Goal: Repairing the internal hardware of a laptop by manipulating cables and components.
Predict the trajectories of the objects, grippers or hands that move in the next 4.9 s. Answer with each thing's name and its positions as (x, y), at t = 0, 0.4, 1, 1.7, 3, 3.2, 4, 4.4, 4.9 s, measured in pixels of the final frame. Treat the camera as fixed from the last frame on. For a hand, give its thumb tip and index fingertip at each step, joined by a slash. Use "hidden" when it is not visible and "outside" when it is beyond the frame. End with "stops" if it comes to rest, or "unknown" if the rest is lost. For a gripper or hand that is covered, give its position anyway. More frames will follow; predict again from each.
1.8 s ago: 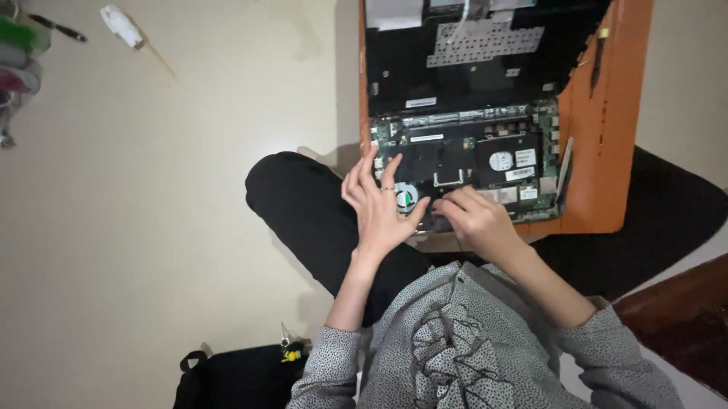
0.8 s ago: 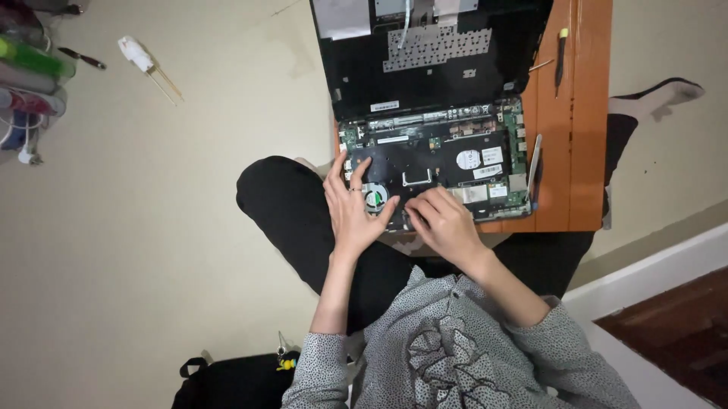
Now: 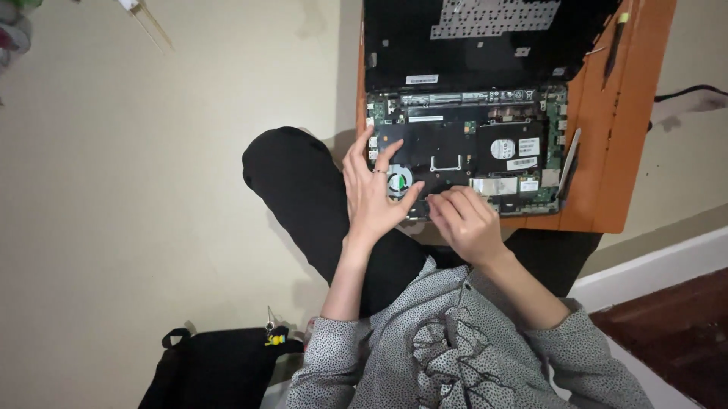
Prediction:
right hand: (431, 202)/(435, 197) (430, 206)/(433, 199) (428, 206)/(433, 201) (430, 201)/(433, 198) (428, 197)/(430, 195) (430, 200)/(432, 198) (428, 202)/(430, 197) (431, 216)/(430, 207) (436, 207)/(429, 200)

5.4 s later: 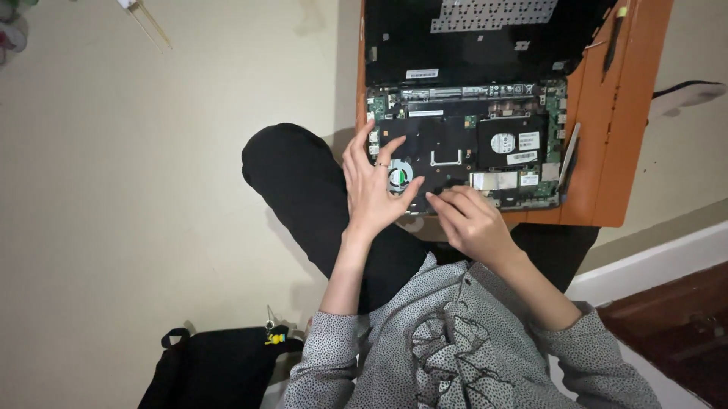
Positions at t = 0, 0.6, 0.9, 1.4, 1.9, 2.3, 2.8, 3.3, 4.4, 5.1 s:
left hand: (422, 181)/(405, 137) (423, 181)/(406, 139) (428, 187)/(406, 139) (425, 193)/(409, 140) (424, 191)/(409, 138) (431, 191)/(412, 139) (437, 188)/(415, 135) (444, 181)/(417, 133) (428, 190)/(410, 143) (428, 180)/(410, 130)
right hand: (436, 203)/(432, 199) (443, 204)/(436, 197) (507, 186)/(507, 180) (581, 201)/(600, 191) (582, 222)/(586, 216) (525, 221)/(573, 192) (523, 224)/(576, 196) (533, 222)/(593, 202) (444, 189)/(440, 185) (430, 228)/(428, 225)

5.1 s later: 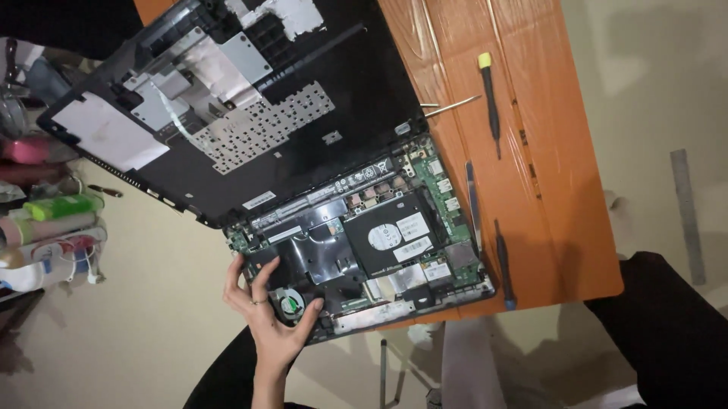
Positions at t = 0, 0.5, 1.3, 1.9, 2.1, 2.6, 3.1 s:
left hand: (320, 299)/(277, 260) (310, 309)/(266, 273) (320, 325)/(272, 281) (298, 336)/(243, 290) (299, 335)/(244, 291) (303, 330)/(250, 293) (304, 332)/(291, 316)
right hand: (444, 269)/(443, 264) (454, 278)/(456, 274) (586, 188)/(594, 175) (597, 169)/(597, 153) (601, 179)/(590, 164) (612, 199)/(617, 190) (326, 327)/(320, 324)

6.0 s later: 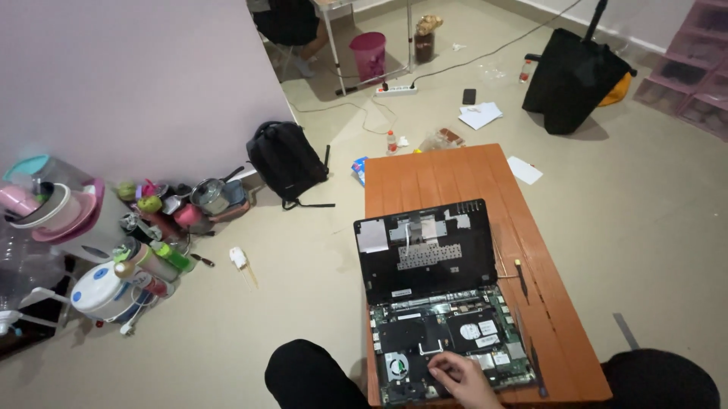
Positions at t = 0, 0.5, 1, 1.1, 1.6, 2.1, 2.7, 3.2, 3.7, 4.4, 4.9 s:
black screwdriver with blue cap: (537, 368) (537, 368) (537, 368) (537, 368) (537, 368) (537, 368) (537, 368) (537, 368) (537, 368) (548, 362) (491, 366)
right hand: (432, 374)/(430, 370) (439, 360)/(435, 359) (439, 364)/(435, 359) (443, 371)/(438, 365) (446, 371)/(443, 361) (439, 372)/(443, 360) (495, 357)/(495, 350) (578, 388)/(581, 377) (567, 407)/(564, 372) (564, 407)/(558, 381) (533, 370)/(525, 364)

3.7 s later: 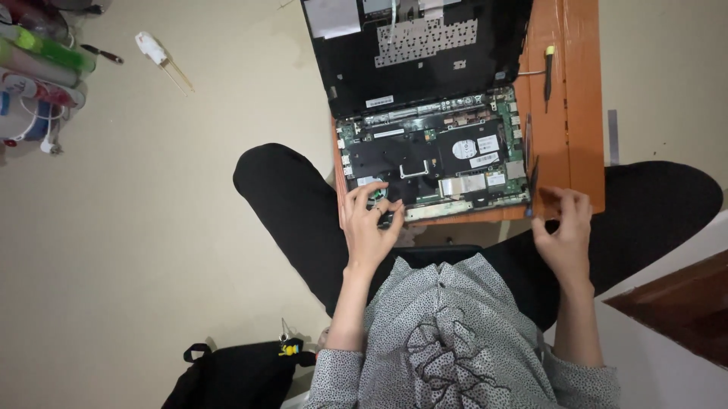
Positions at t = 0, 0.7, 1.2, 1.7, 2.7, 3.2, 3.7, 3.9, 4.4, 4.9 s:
black screwdriver with blue cap: (532, 187) (538, 187) (472, 199) (434, 204) (433, 203) (432, 203) (427, 205) (424, 204) (415, 204) (426, 196)
right hand: (539, 223)/(548, 190) (536, 223)/(539, 199) (517, 195)/(509, 188) (459, 201)/(451, 194) (453, 201)/(450, 194) (448, 203)/(448, 196) (439, 207)/(435, 200) (434, 206)/(428, 201) (426, 202)/(421, 197) (441, 195)/(437, 188)

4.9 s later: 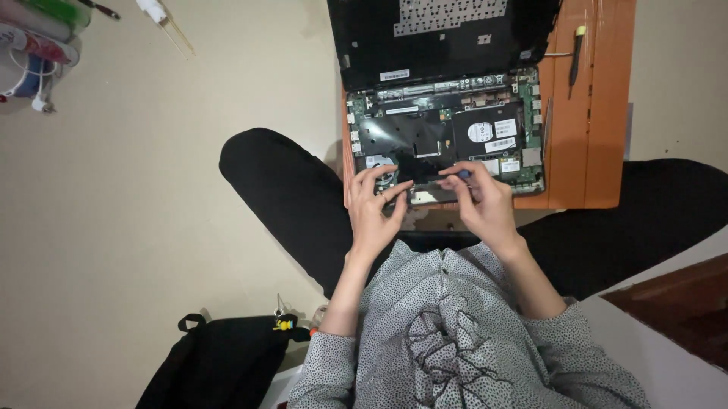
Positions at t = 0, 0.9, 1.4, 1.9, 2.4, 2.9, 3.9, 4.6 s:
right hand: (455, 178)/(451, 170) (459, 174)/(459, 171) (457, 175)/(458, 171) (458, 175)/(457, 173) (456, 177)/(456, 174) (458, 175)/(458, 171) (466, 171)/(463, 169) (416, 189)/(413, 182)

